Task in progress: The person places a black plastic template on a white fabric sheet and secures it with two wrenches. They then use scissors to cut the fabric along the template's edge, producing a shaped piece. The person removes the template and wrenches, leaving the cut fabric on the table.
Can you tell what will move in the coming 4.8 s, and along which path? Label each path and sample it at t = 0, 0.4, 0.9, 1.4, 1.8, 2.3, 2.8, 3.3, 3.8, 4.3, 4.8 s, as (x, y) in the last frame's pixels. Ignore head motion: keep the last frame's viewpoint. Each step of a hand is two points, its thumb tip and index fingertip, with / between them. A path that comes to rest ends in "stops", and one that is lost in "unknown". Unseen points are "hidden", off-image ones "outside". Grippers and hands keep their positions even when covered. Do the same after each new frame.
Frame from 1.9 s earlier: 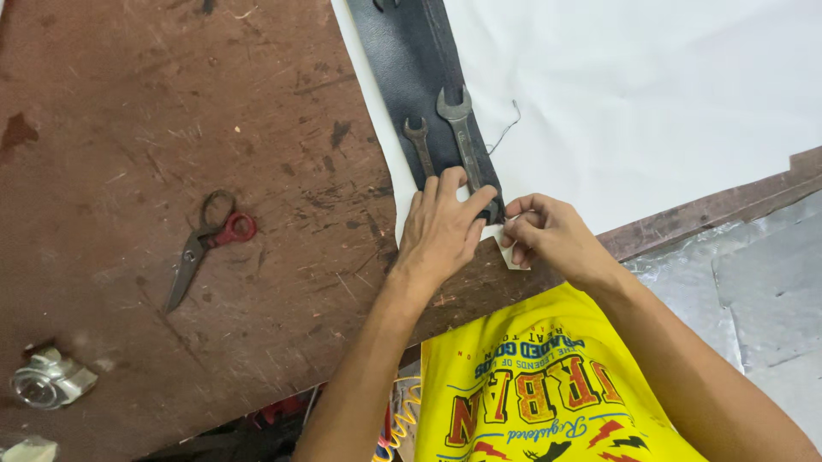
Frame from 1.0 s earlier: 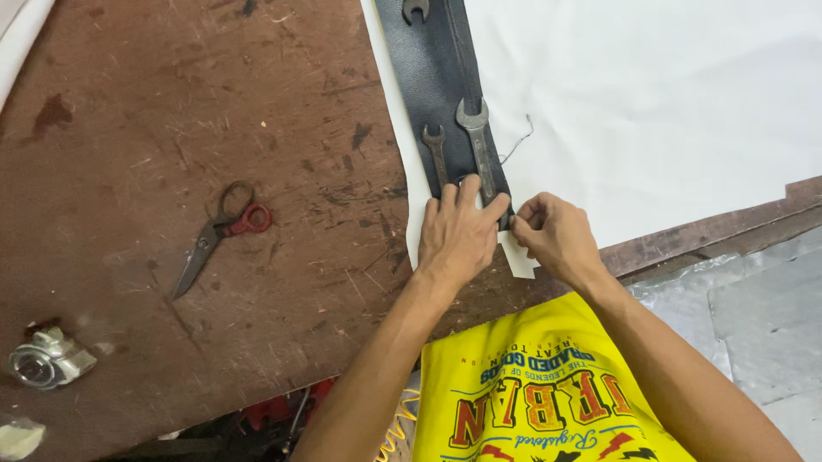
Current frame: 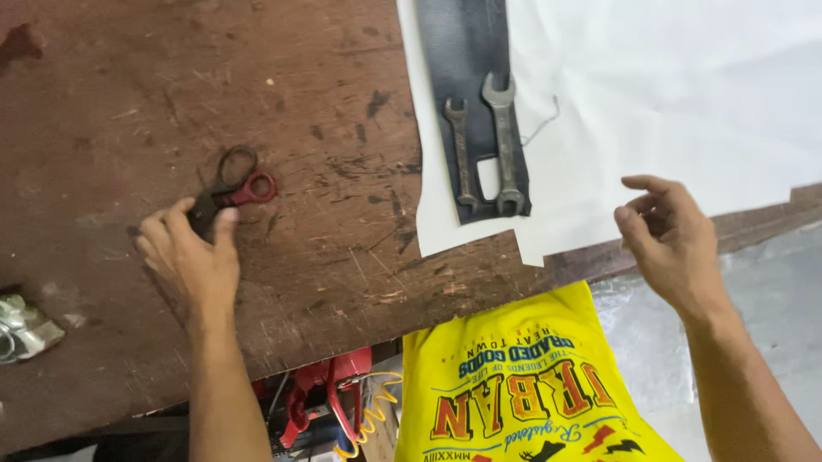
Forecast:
red-handled scissors: (205, 210) (309, 232) (569, 233) (655, 118) (661, 122) stops
left hand: (234, 217)/(186, 205) (313, 248)/(303, 234) (569, 244)/(558, 222) (431, 216)/(421, 214) (459, 217)/(449, 224) (459, 221)/(451, 231) (458, 223)/(449, 235) (482, 220)/(471, 220) (498, 226)/(515, 207) (499, 221)/(515, 202) (502, 214)/(511, 191)
right hand: (617, 214)/(626, 184) (601, 235)/(596, 220) (589, 229)/(577, 229) (698, 142)/(701, 149) (535, 203)/(540, 200) (527, 208)/(532, 216) (526, 211)/(532, 219) (527, 214)/(536, 219) (532, 218)/(520, 214) (536, 208)/(529, 194) (530, 194)/(519, 191)

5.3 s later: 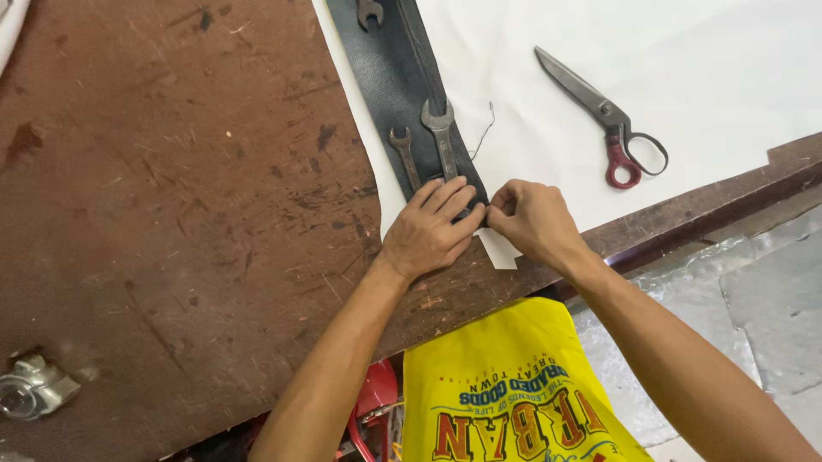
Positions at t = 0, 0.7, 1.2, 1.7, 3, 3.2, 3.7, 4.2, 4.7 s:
red-handled scissors: (606, 112) (609, 112) (594, 190) (569, 328) (538, 316) (534, 310) (530, 310) (524, 302) (520, 286)
left hand: (473, 232)/(480, 208) (485, 219)/(483, 209) (487, 218)/(477, 193) (488, 218)/(480, 190) (466, 226)/(472, 216) (460, 229)/(473, 215) (456, 230)/(474, 213) (455, 229)/(475, 213) (454, 228)/(475, 206)
right hand: (493, 213)/(500, 211) (628, 176)/(643, 133) (612, 247)/(607, 245) (591, 390)/(570, 356) (551, 376)/(545, 340) (542, 370)/(539, 336) (539, 370)/(535, 334) (533, 362)/(530, 329) (527, 347)/(524, 317)

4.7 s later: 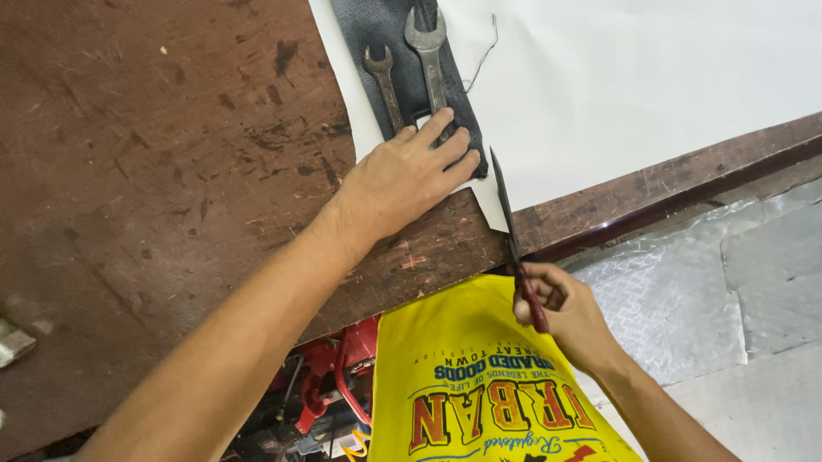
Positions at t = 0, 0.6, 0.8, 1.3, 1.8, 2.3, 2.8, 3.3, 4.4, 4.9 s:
red-handled scissors: (514, 244) (509, 219) (507, 212) (507, 193) (501, 171) (504, 166) (499, 152) (490, 133) (485, 104) (481, 86)
left hand: (443, 175)/(468, 149) (447, 175)/(470, 148) (447, 174)/(471, 146) (450, 175)/(471, 149) (451, 171)/(467, 148) (455, 168)/(457, 156) (454, 167)/(454, 153) (455, 183)/(462, 151) (447, 70)/outside (447, 73)/outside
right hand: (517, 308)/(516, 277) (516, 284)/(512, 258) (518, 280)/(513, 252) (518, 259)/(515, 234) (512, 237)/(509, 216) (515, 230)/(510, 209) (508, 217)/(507, 196) (499, 198)/(498, 181) (493, 175)/(493, 158) (487, 155)/(488, 141)

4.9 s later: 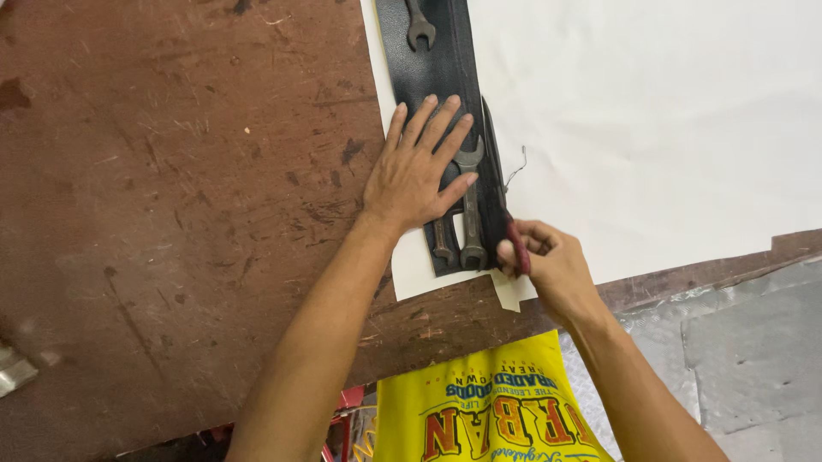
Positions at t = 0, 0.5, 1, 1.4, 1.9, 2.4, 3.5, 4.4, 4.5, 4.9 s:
red-handled scissors: (501, 190) (498, 174) (493, 160) (488, 142) (484, 121) (485, 118) (492, 76) (497, 49) (498, 50) (495, 26)
left hand: (476, 178)/(468, 118) (475, 180)/(466, 121) (473, 183)/(465, 122) (471, 185)/(465, 125) (461, 122)/(460, 81) (459, 25)/outside (465, 25)/outside (472, 26)/outside stops
right hand: (502, 249)/(501, 234) (497, 231)/(496, 216) (491, 215)/(491, 201) (486, 201)/(486, 186) (482, 178)/(482, 168) (484, 174)/(484, 167) (486, 137)/(494, 125) (494, 111)/(503, 100) (496, 111)/(505, 101) (495, 88)/(503, 82)

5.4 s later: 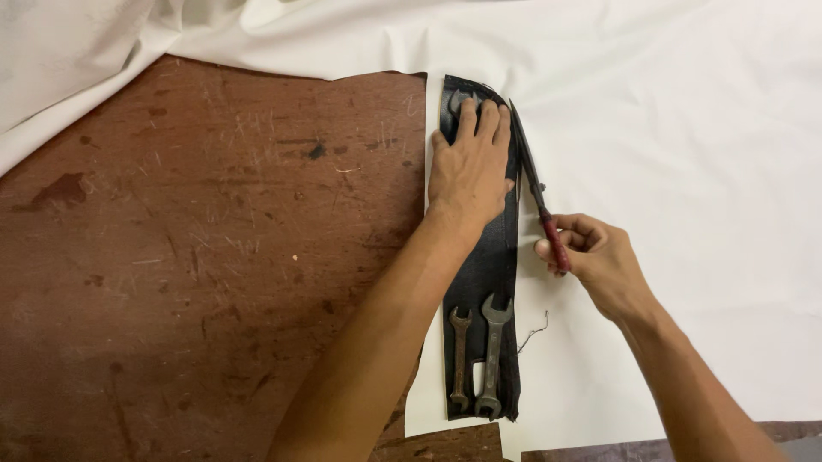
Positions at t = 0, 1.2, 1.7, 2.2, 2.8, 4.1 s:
red-handled scissors: (536, 189) (550, 151) (549, 139) (548, 128) (533, 113) (584, 312)
left hand: (511, 189)/(500, 106) (505, 194)/(495, 112) (505, 201)/(496, 121) (509, 205)/(500, 125) (509, 201)/(499, 121) (483, 194)/(460, 142)
right hand: (536, 247)/(541, 230) (582, 207)/(581, 183) (600, 192)/(583, 159) (607, 168)/(590, 142) (592, 147)/(572, 121) (605, 385)/(588, 337)

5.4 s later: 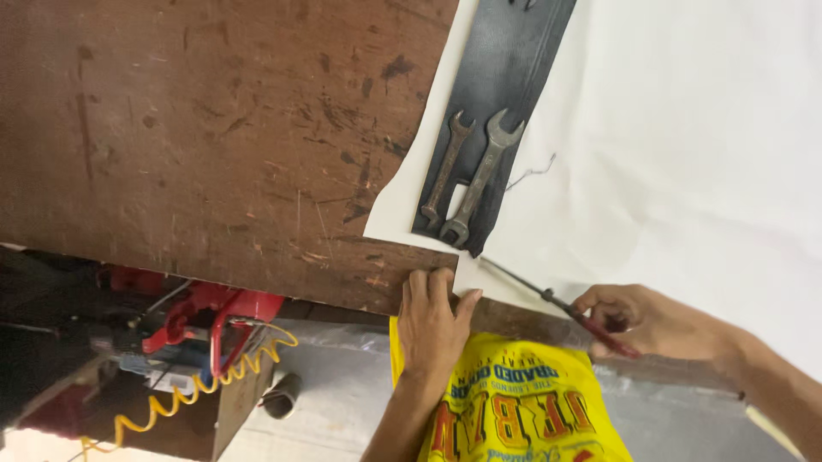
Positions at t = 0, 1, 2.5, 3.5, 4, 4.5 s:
red-handled scissors: (547, 296) (546, 266) (560, 268) (560, 265) (557, 263) (551, 258)
left hand: (476, 293)/(450, 277) (471, 257)/(469, 265) stops
right hand: (580, 354)/(570, 322) (591, 318)/(573, 287) (605, 324)/(586, 279) (599, 319)/(588, 278) (600, 318)/(583, 276) (594, 309)/(581, 271)

